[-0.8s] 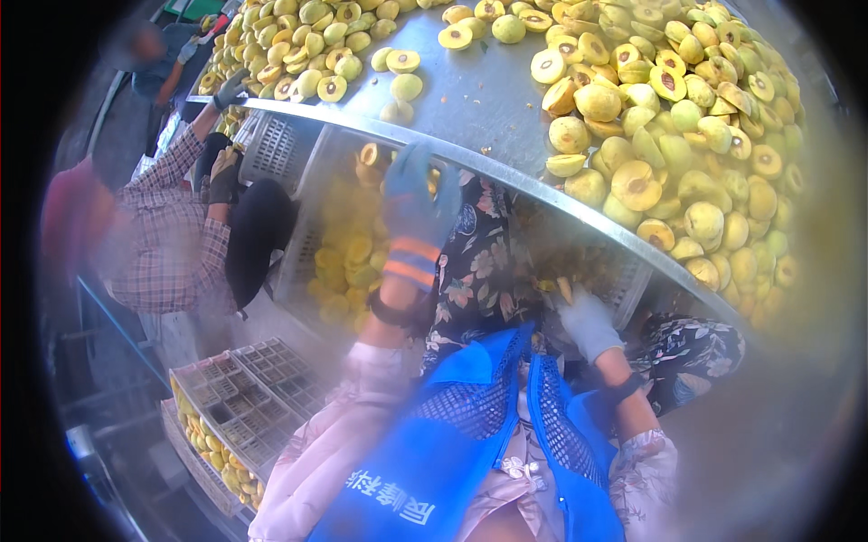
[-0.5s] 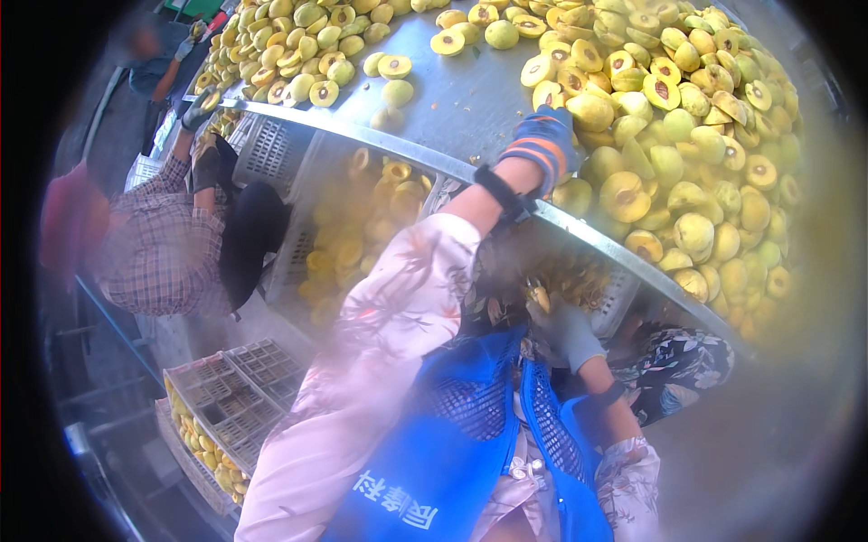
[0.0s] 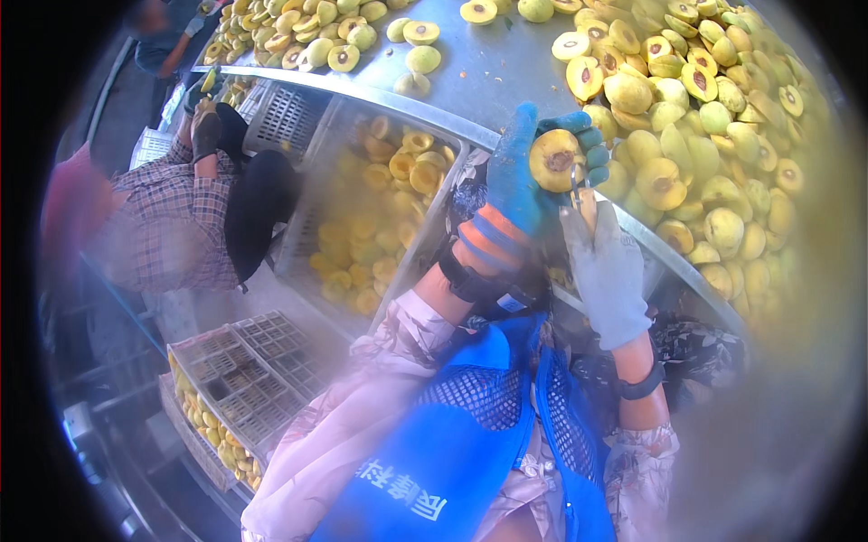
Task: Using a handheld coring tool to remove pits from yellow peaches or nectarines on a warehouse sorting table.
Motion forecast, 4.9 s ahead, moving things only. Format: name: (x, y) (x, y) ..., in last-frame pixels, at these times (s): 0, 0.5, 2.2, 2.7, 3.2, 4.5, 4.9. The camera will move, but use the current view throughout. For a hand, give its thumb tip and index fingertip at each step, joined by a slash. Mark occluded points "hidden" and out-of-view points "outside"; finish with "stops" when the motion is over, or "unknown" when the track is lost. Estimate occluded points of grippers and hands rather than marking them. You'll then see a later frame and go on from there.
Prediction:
metal coring tool with wooden handle: (585, 198) (593, 230) (604, 250) (597, 213) (615, 198) (607, 249) (592, 229)
yellow peach half with brown pit: (556, 160) (587, 197) hidden hidden hidden hidden hidden
large orange-yellow peach half: hidden hidden (588, 93) (575, 188) (612, 181) (562, 193) (575, 203)
left hand: (539, 124)/(582, 126) (578, 165)/(595, 168) (548, 88)/(591, 92) (574, 186)/(578, 152) (589, 192)/(607, 168) (517, 152)/(578, 162) (568, 188)/(586, 169)
right hand: (567, 228)/(589, 209) (570, 248)/(567, 246) (588, 278)/(597, 254) (582, 241)/(604, 226) (594, 234)/(597, 201) (598, 275)/(620, 260) (575, 247)/(603, 236)

